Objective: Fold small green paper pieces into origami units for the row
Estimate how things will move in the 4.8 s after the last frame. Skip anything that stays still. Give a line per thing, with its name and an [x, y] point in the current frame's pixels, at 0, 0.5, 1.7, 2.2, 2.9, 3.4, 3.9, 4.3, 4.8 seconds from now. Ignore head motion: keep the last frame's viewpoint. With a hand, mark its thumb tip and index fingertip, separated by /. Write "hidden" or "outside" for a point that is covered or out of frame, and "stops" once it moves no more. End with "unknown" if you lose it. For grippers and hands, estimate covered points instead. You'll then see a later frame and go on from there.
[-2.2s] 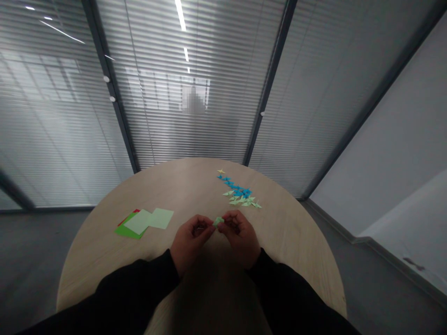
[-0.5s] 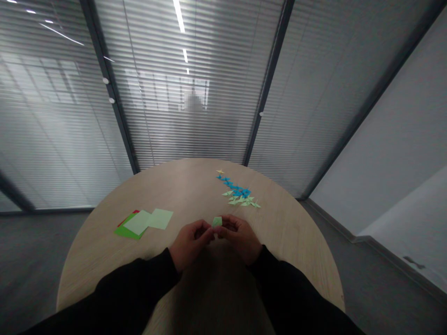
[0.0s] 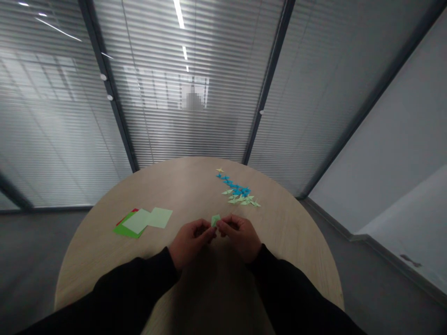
light green folded paper: [215, 220] [214, 221] [211, 221] [211, 222] [210, 229] stops
left hand: [217, 228]/[216, 234] [213, 222]/[213, 224] [212, 222]/[216, 225] [213, 220]/[214, 224] [213, 221]/[213, 228] [214, 222]/[212, 233] [214, 223]/[212, 231] stops
right hand: [218, 221]/[218, 227] [218, 223]/[222, 217] [217, 231]/[209, 229] [216, 230]/[211, 225] [213, 225]/[213, 234] [214, 228]/[214, 233] stops

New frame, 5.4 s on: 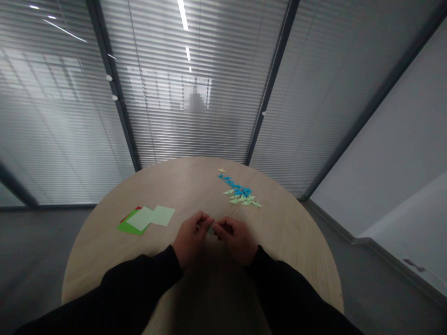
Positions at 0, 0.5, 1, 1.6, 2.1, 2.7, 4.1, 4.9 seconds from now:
light green folded paper: [212, 230] [218, 225] [217, 225] [218, 221] [217, 219] [215, 215] [213, 221] [215, 227]
left hand: [214, 220]/[213, 225] [215, 222]/[214, 219] [220, 228]/[219, 221] [215, 223]/[214, 220] stops
right hand: [213, 225]/[216, 233] [213, 229]/[216, 222] [214, 228]/[217, 223] [218, 222]/[221, 225] [220, 217]/[224, 212] [218, 220]/[216, 222] [219, 227]/[215, 221] [218, 224]/[222, 231]

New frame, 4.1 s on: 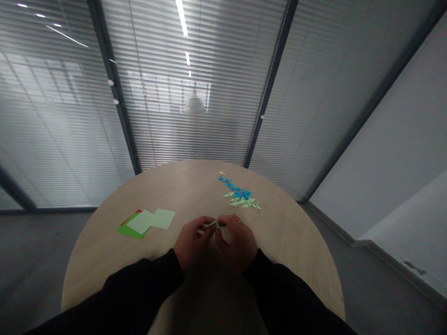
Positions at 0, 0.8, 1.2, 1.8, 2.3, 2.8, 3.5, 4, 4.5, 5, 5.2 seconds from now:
light green folded paper: [213, 224] [215, 230] [213, 227] [214, 230] [215, 234] [215, 234] [214, 230] stops
left hand: [216, 227]/[218, 224] [217, 226]/[216, 235] [218, 227]/[215, 233] [218, 226]/[217, 234] [218, 228]/[216, 235] [217, 227]/[217, 234] [218, 230]/[218, 230] [219, 232]/[219, 230] [218, 231]/[217, 231] [218, 229]/[215, 233] [220, 231]/[219, 233]
right hand: [219, 230]/[215, 224] [218, 228]/[221, 234] [217, 227]/[219, 233] [217, 230]/[219, 236] [217, 231]/[221, 238] [216, 231]/[221, 234] [215, 231]/[220, 234] [216, 230]/[219, 235] [215, 231]/[218, 234] [216, 232]/[217, 231] [218, 231]/[219, 230]

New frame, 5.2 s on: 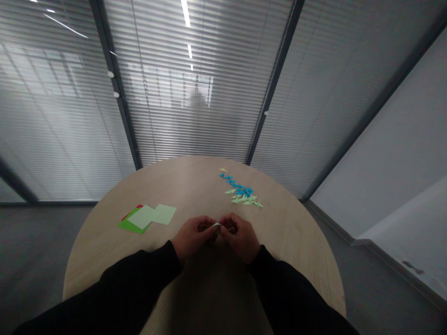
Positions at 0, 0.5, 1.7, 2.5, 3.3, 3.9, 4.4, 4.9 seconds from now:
left hand: [222, 227]/[220, 229] [221, 226]/[221, 225] [218, 218]/[217, 222] [218, 220]/[216, 224] [214, 216]/[213, 220] [219, 223]/[213, 224] [220, 220]/[217, 223] [219, 219]/[219, 224]
right hand: [220, 227]/[220, 226] [221, 225]/[220, 221] [220, 221]/[222, 221] [226, 216]/[222, 223] [223, 218]/[221, 220] [218, 225]/[217, 225] [217, 226]/[216, 230] [219, 223]/[220, 227]

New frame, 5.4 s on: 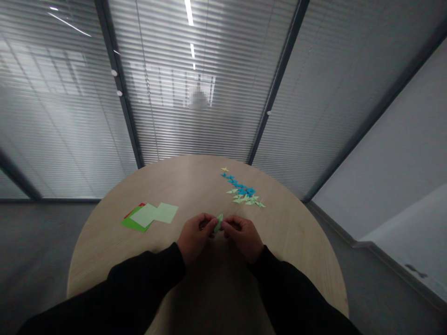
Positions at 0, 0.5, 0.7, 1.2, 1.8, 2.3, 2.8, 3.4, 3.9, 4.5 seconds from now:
left hand: [221, 219]/[218, 226] [223, 222]/[219, 224] [221, 219]/[216, 223] [221, 222]/[217, 224] [223, 228]/[217, 225] [225, 230]/[220, 231] [224, 227]/[220, 229] [227, 230]/[221, 232] [224, 222]/[222, 228] [225, 223]/[224, 231]
right hand: [220, 223]/[221, 227] [224, 219]/[224, 223] [222, 219]/[223, 224] [220, 221]/[222, 226] [222, 221]/[225, 225] [223, 221]/[223, 222] [227, 219]/[222, 218] [227, 218]/[225, 221] stops

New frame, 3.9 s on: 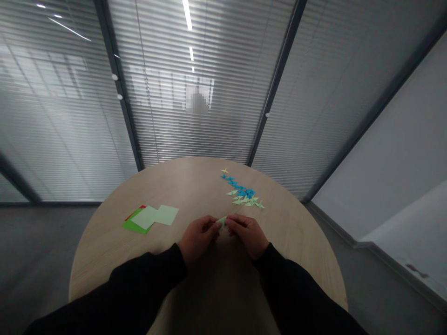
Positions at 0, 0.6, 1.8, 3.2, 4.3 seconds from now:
left hand: [224, 223]/[222, 229] [225, 225]/[224, 232] [224, 228]/[224, 235] [220, 224]/[217, 221] [220, 221]/[220, 221]

